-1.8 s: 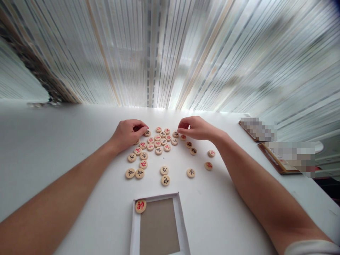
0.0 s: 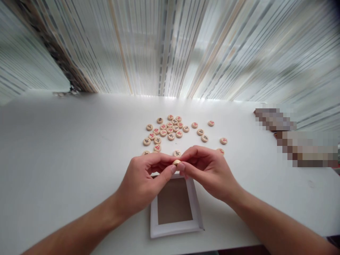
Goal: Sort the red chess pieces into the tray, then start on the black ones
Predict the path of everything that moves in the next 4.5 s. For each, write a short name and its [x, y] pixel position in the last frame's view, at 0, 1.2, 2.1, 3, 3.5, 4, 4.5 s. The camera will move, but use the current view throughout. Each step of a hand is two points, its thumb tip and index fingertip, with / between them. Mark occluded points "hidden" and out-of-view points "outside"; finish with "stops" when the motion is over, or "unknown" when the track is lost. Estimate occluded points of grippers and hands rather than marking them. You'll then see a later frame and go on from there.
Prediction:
round wooden chess piece with black 将 character: [176, 164] [178, 168] [179, 166] [179, 167] [184, 167] [179, 164] [180, 166]
left hand: [180, 168]/[184, 163] [182, 168]/[186, 162] [184, 175]/[183, 159] [176, 175]/[185, 162] [179, 176]/[190, 168] [176, 168]/[182, 161] [180, 174]/[184, 163]
right hand: [174, 173]/[178, 165] [179, 170]/[182, 163] [177, 176]/[176, 166] [181, 170]/[175, 164] [180, 179]/[184, 169] [178, 177]/[175, 160] [177, 179]/[179, 164]

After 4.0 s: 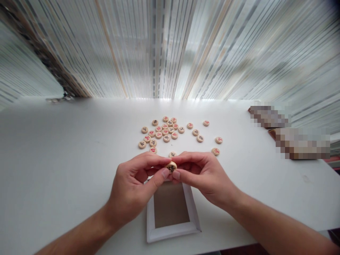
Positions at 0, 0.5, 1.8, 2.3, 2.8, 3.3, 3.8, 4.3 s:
left hand: [170, 170]/[175, 164] [174, 177]/[177, 166] [170, 168]/[169, 162] [172, 166]/[173, 155] [173, 168]/[181, 158] [170, 163]/[173, 153] [173, 173]/[181, 163] [171, 171]/[178, 162]
right hand: [170, 180]/[168, 162] [170, 183]/[172, 167] [175, 165]/[170, 155] [176, 163]/[172, 157] [172, 176]/[171, 159] [170, 171]/[173, 163] [168, 175]/[178, 170] [174, 168]/[177, 168]

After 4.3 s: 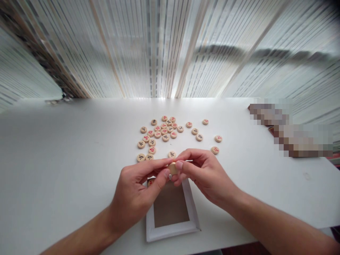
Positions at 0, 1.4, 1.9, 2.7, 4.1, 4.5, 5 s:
round wooden chess piece with black 将 character: [173, 169] [173, 169] [172, 168] [168, 168] [153, 185] stops
left hand: [169, 171]/[176, 161] [174, 178]/[176, 164] [174, 177]/[176, 163] [171, 166]/[179, 160] [151, 149]/[160, 159] stops
right hand: [171, 167]/[175, 167] [171, 174]/[172, 167] [172, 170]/[169, 161] [169, 175]/[164, 163] [153, 190]/[152, 188] stops

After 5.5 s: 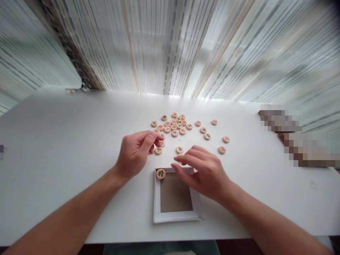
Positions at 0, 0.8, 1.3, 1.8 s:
left hand: [155, 132]/[163, 141] [152, 131]/[153, 136] [156, 135]/[157, 139] [156, 135]/[157, 141]
right hand: [174, 164]/[175, 164] [209, 126]/[207, 131] [192, 120]/[188, 118] [182, 119]/[182, 117]

